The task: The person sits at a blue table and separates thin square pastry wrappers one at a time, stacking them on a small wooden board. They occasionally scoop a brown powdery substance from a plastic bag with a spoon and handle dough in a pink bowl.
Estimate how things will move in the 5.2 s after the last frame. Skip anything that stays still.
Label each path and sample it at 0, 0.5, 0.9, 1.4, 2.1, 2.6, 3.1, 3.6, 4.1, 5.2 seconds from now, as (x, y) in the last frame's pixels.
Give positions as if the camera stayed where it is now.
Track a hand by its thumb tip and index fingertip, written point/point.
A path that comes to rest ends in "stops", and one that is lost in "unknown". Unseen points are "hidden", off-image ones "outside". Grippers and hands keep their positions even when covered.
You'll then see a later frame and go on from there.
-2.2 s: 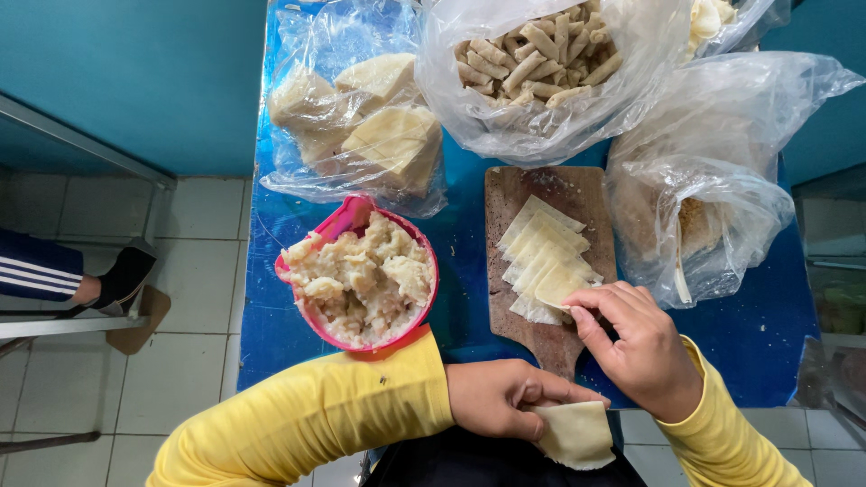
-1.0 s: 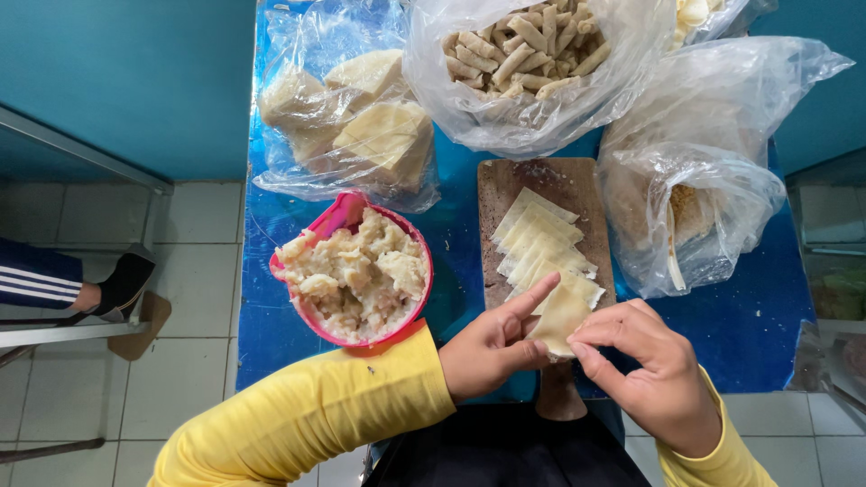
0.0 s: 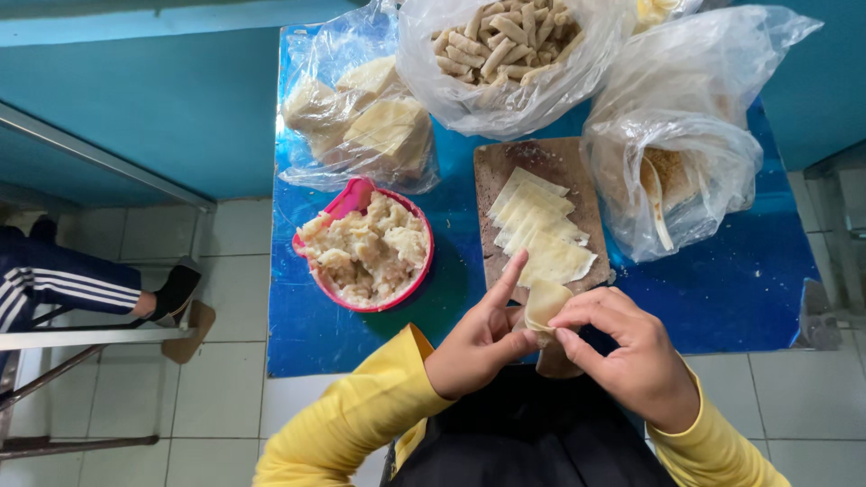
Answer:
thin square pastry wrapper: (544, 308) (542, 316) (531, 327) (505, 329) (503, 325) (518, 321) (519, 309) (503, 318) (487, 327) (540, 301)
thin square pastry wrapper: hidden hidden (582, 295) (551, 268) (550, 274) (550, 274) (550, 274) (550, 274) (550, 274) hidden
thin square pastry wrapper: hidden hidden hidden hidden hidden hidden (541, 299) (545, 283) (544, 302) (556, 282)
left hand: (535, 339)/(520, 253) (537, 345)/(501, 262) (510, 338)/(476, 259) (484, 338)/(452, 262) (483, 336)/(445, 262) (499, 339)/(459, 263) (515, 318)/(465, 246) (486, 328)/(444, 259) (477, 335)/(433, 267) (530, 309)/(489, 239)
right hand: (564, 335)/(560, 323) (563, 347)/(562, 341) (625, 286)/(613, 279) (555, 292)/(556, 279) (578, 270)/(575, 245) (566, 294)/(574, 263) (554, 292)/(558, 285) (564, 276)/(573, 272) (552, 285)/(553, 279) (565, 299)/(571, 262)

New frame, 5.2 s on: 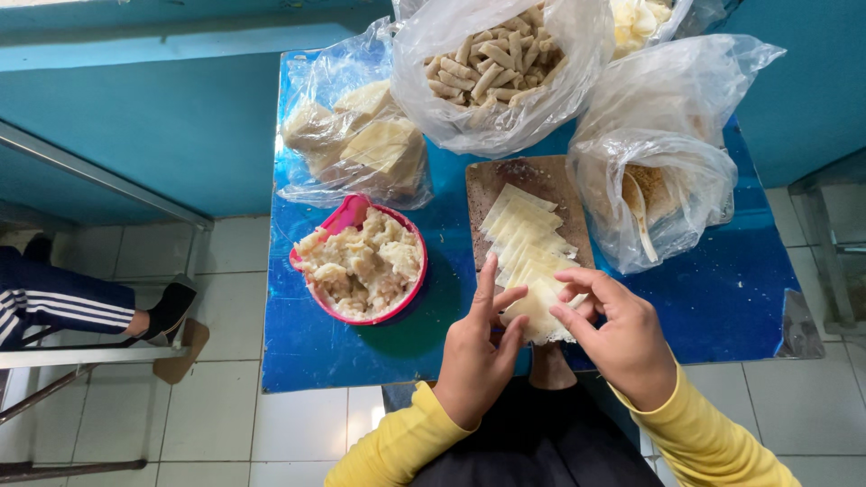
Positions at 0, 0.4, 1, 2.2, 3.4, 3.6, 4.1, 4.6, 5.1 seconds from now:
small wooden board: (528, 242) (528, 242) (528, 242) (528, 242) (528, 242) (528, 242) (528, 242) (531, 245) (500, 244)
left hand: (524, 322)/(482, 253) (533, 334)/(485, 261) (385, 323)/(309, 315) (393, 312)/(296, 306) (383, 320)/(308, 310) (372, 333)/(306, 314) (370, 341)/(308, 327) (506, 313)/(510, 269) (471, 317)/(463, 252)
right hand: (557, 312)/(563, 275) (552, 307)/(560, 265) (436, 251)/(404, 231) (396, 301)/(384, 269) (394, 312)/(399, 302) (388, 325)/(385, 308) (487, 283)/(465, 262) (590, 299)/(572, 266) (566, 306)/(510, 287)

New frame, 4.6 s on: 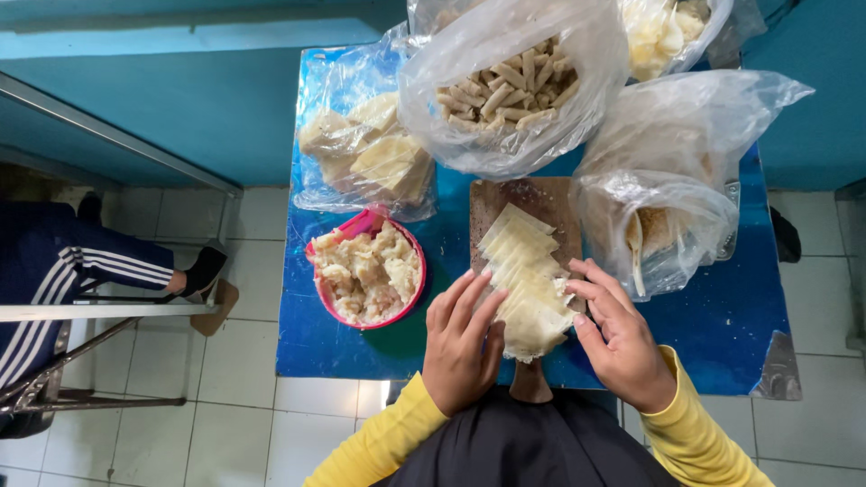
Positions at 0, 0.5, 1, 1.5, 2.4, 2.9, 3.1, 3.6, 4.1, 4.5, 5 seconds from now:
small wooden board: (525, 265) (488, 267) (482, 259) stops
left hand: (495, 328)/(500, 290) (464, 326)/(459, 268) (476, 321)/(471, 275) (482, 327)/(472, 276) (483, 330)/(471, 277) (480, 331)/(469, 277) (481, 326)/(470, 274) (481, 325)/(473, 289) (479, 324)/(476, 296) (480, 323)/(474, 292) (479, 327)/(469, 274)
right hand: (577, 321)/(564, 289) (553, 326)/(499, 305) (546, 337)/(511, 303) (538, 321)/(489, 301) (541, 284)/(486, 271) (545, 222)/(502, 202) (525, 240)/(487, 219) (440, 272)/(409, 253) (426, 268)/(426, 270) (426, 279)/(427, 279) (532, 271)/(487, 258)

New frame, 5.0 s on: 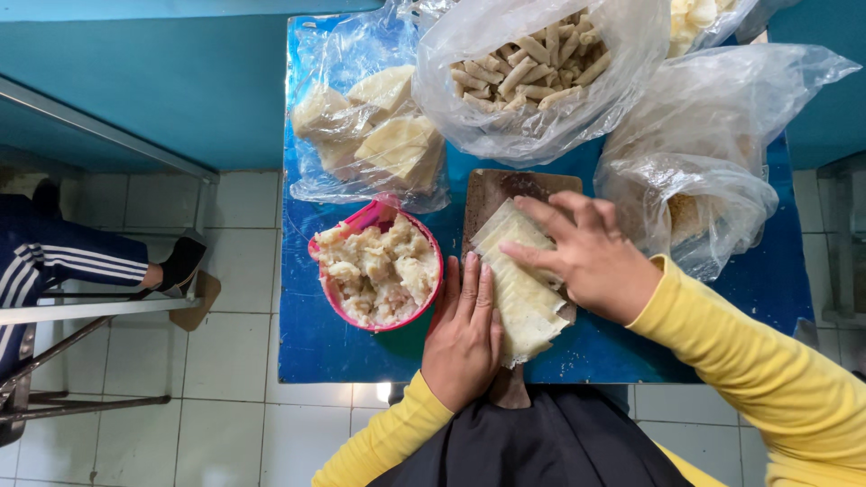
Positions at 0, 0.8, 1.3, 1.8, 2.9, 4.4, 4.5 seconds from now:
left hand: (496, 320)/(485, 264) (496, 322)/(485, 266) (500, 321)/(494, 289) (498, 322)/(494, 291) (495, 322)/(485, 267) (504, 310)/(491, 264) (503, 310)/(491, 262)
right hand: (552, 261)/(505, 247) (560, 208)/(516, 184) (444, 269)/(421, 249) (438, 280)/(428, 271) (561, 219)/(514, 194) (567, 360)/(557, 327) (541, 352)/(529, 300)

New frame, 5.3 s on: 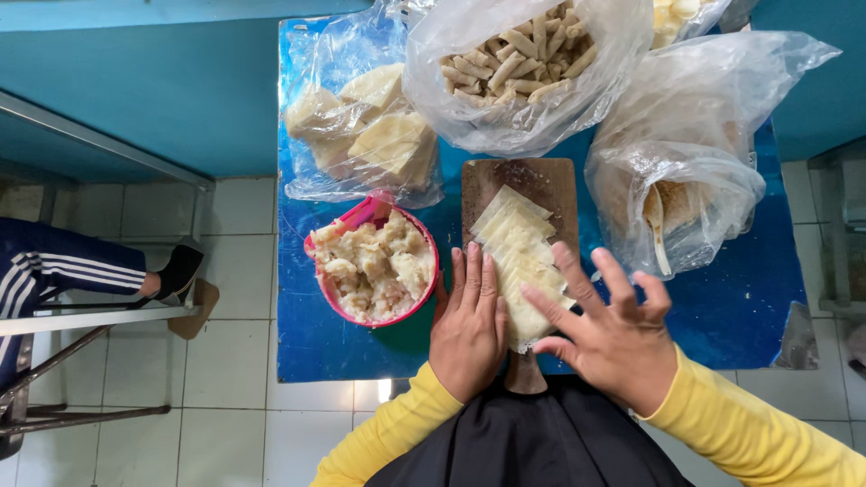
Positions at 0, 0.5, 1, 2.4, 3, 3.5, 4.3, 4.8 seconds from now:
plastic bag of rolled pastries: (522, 64) (522, 64) (522, 64) (521, 44) (523, 28) (491, 17) (427, 4) (427, 4)
plastic bag of wrapper stacks: (361, 122) (361, 122) (361, 122) (376, 132) (337, 134) stops
left hand: (501, 303)/(486, 255) (500, 302)/(488, 255) (503, 300)/(488, 254) (397, 83)/(381, 73) outside outside (569, 63)/(569, 29) (608, 105)/(619, 92)
right hand: (534, 339)/(527, 284) (561, 294)/(539, 255) (592, 281)/(541, 259) (592, 6)/outside outside outside (847, 117)/(858, 102) (688, 215)/(707, 167)

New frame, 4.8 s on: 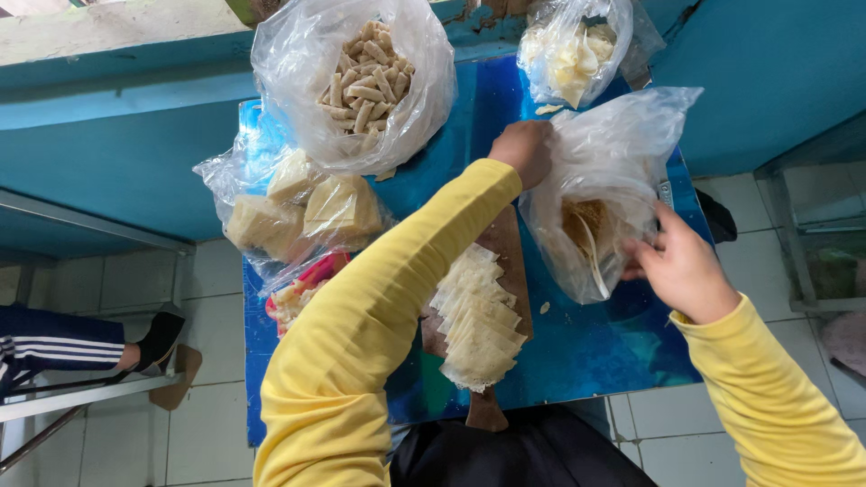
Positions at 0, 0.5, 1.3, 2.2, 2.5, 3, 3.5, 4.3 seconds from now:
pink bowl of dough: (300, 294) (300, 294) (300, 294) (338, 315) (332, 328) (537, 312) (651, 252) (651, 252)
plastic bag of brown powder: (598, 192) (532, 141) (520, 146) (520, 146) (520, 146) (520, 146) (520, 146) (523, 135)
kitchen knife: (664, 187) (664, 187) (626, 171) (603, 147) stops
left hand: (544, 149)/(553, 137) (487, 88)/(483, 59) (417, 238)/(408, 209) (279, 323)/(292, 323) (286, 335)/(299, 332) (468, 289)/(480, 290) (559, 250)/(564, 226) (487, 198)/(484, 192)
right hand: (625, 242)/(636, 197) (564, 173)/(575, 137) (644, 216)/(653, 192) (448, 302)/(435, 274) (385, 290)/(377, 292) (646, 294)/(606, 290) (740, 265)/(750, 252) (543, 233)/(529, 203)

